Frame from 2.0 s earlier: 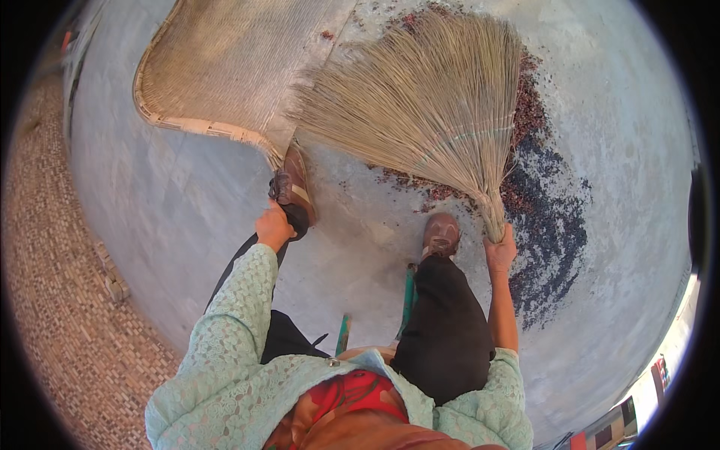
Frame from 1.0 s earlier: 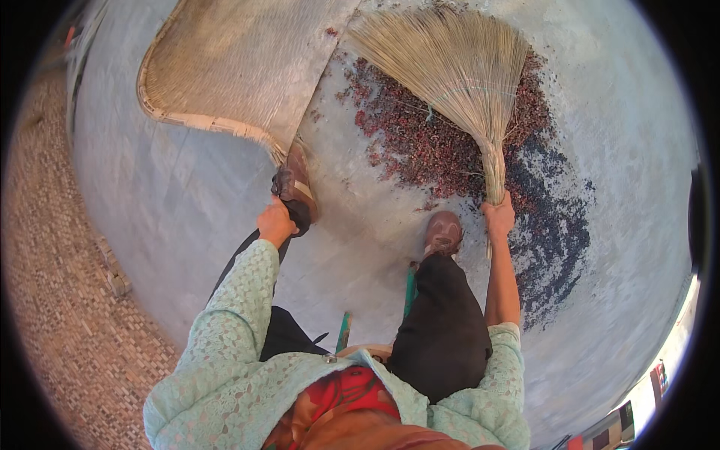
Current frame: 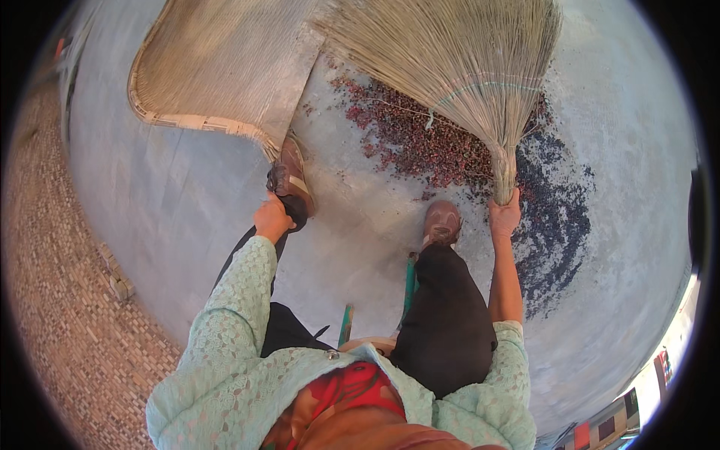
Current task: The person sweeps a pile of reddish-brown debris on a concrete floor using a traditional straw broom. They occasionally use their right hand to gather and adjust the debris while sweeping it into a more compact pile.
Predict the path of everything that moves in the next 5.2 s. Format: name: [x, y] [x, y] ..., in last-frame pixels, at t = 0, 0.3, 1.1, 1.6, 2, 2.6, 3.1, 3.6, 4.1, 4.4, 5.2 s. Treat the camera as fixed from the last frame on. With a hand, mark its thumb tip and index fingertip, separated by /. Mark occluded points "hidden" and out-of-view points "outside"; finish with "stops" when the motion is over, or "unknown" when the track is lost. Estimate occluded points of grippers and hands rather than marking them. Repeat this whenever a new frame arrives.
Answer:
straw broom: [472, 73] [480, 78] [419, 138] [412, 117] [412, 90] [425, 110] [445, 99] [544, 118] [576, 158] [572, 145] [572, 145]
pile of reddish-brown debris: [428, 135] [428, 135] [428, 135] [428, 135] [428, 135] [428, 135] [428, 135] [428, 135] [428, 135] [428, 135] [434, 85]
left hand: [291, 227]/[264, 191] [293, 228]/[267, 196] [293, 227]/[264, 193] [292, 226]/[265, 191] [293, 227]/[266, 193] [292, 227]/[266, 194] [292, 228]/[267, 195] [292, 227]/[268, 196] [303, 220]/[263, 188] stops
right hand: [493, 198]/[506, 189] [497, 207]/[510, 199] [485, 242]/[492, 233] [483, 221]/[493, 206] [491, 201]/[500, 187] [483, 220]/[492, 206] [485, 223]/[497, 209] [512, 227]/[525, 222] [524, 228]/[539, 230] [491, 179]/[518, 165] [398, 131]/[402, 102]

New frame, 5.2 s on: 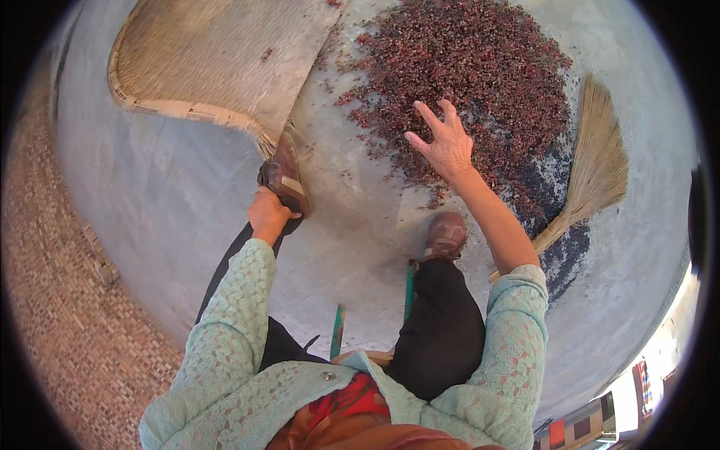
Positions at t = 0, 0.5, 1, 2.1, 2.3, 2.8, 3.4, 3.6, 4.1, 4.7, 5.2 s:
pile of reddish-brown debris: [464, 90] [457, 91] [446, 88] [434, 97] [427, 100] [429, 96] [420, 98] [417, 95] [406, 92] [398, 88] [378, 93]
right hand: [412, 133]/[421, 102] [505, 88]/[528, 72] [440, 93]/[437, 67] [402, 147]/[407, 116] [488, 118]/[509, 96] [438, 140]/[458, 116] [389, 156]/[416, 118] [365, 143]/[390, 100] [473, 84]/[501, 57] [427, 40]/[445, 13] [348, 84]/[361, 46]

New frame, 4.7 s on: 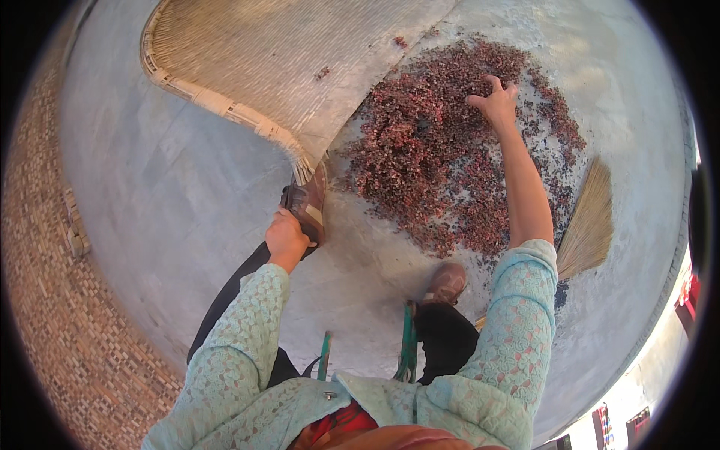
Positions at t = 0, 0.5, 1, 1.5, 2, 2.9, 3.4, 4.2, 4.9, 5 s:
straw broom: [586, 231] [586, 231] [586, 231] [586, 231] [576, 243] [566, 198] [584, 175] [566, 167] [589, 165] [592, 164]
right hand: [469, 100]/[490, 78] [393, 127]/[414, 94] [451, 142]/[469, 128] [517, 268]/[546, 265] [504, 293]/[512, 296] [507, 278]/[518, 277] [525, 268]/[540, 265] [518, 279]/[537, 279] [534, 277]/[554, 280] [533, 275]/[554, 278]

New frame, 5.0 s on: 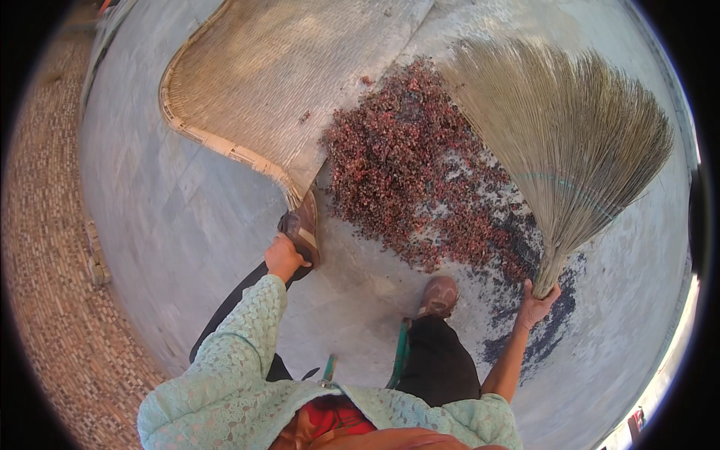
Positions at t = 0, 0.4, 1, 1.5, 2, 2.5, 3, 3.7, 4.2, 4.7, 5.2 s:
straw broom: [565, 152] [563, 153] [552, 168] [563, 79] [514, 90] [519, 219] [503, 234] [518, 305] [525, 290] [531, 285] [507, 336]
left hand: [309, 265]/[283, 242] [309, 264]/[283, 239] [310, 264]/[285, 242] [312, 265]/[286, 239] [315, 262]/[285, 232] [320, 264]/[294, 233] [260, 359]/[234, 340] [259, 357]/[242, 344] stops
right hand: [529, 280]/[551, 279] [525, 277]/[547, 274] [522, 292]/[540, 285] [542, 180]/[554, 170] [520, 189]/[538, 164] [504, 330]/[526, 298] [474, 324]/[509, 301] [473, 366]/[501, 350] [476, 368]/[508, 352] [482, 342]/[497, 333] [465, 406]/[485, 386]

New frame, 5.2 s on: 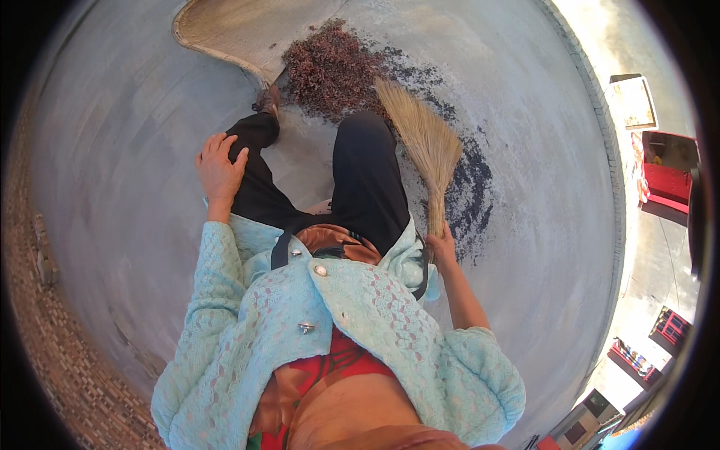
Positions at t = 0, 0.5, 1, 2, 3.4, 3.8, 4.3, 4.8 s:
straw broom: [431, 152] [421, 152] [514, 194] [420, 156] [476, 197] [468, 208] [468, 194] [476, 171]
left hand: [244, 150]/[234, 138] [245, 150]/[236, 136] [240, 153]/[231, 138] [241, 149]/[233, 135] [253, 149]/[244, 135] [258, 146]/[249, 128] [314, 161]/[316, 144] [326, 150]/[325, 143]
right hand: [425, 237]/[435, 218] [428, 251]/[438, 229] [489, 225]/[496, 224] [420, 233]/[432, 217] [442, 250]/[444, 251] [428, 256]/[428, 258] [456, 218]/[456, 217] [373, 106]/[366, 90]

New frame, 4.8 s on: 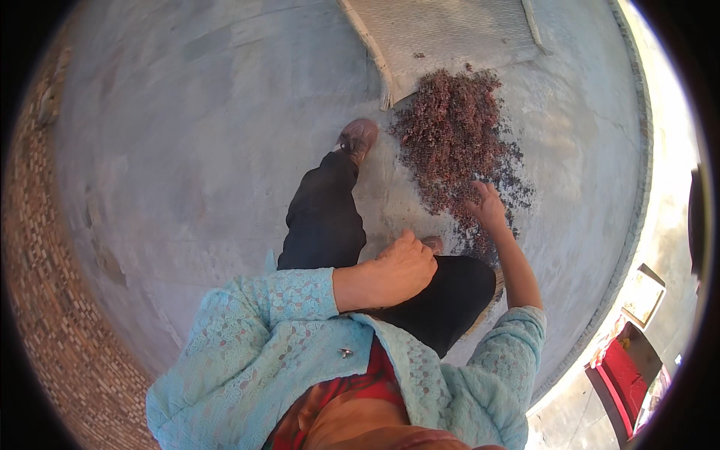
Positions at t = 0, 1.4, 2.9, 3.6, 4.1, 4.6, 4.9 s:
pile of reddish-brown debris: [450, 133] [459, 121] [465, 139] [465, 139] [466, 128] [466, 140] [466, 143]
left hand: [415, 274]/[418, 262] [425, 286]/[432, 264] [424, 292]/[436, 273] stops
right hand: [469, 206]/[476, 185] [422, 158]/[412, 137] [430, 223]/[426, 210] [420, 190]/[418, 178] [448, 166]/[447, 156] [437, 190]/[434, 181] [415, 209]/[410, 206]

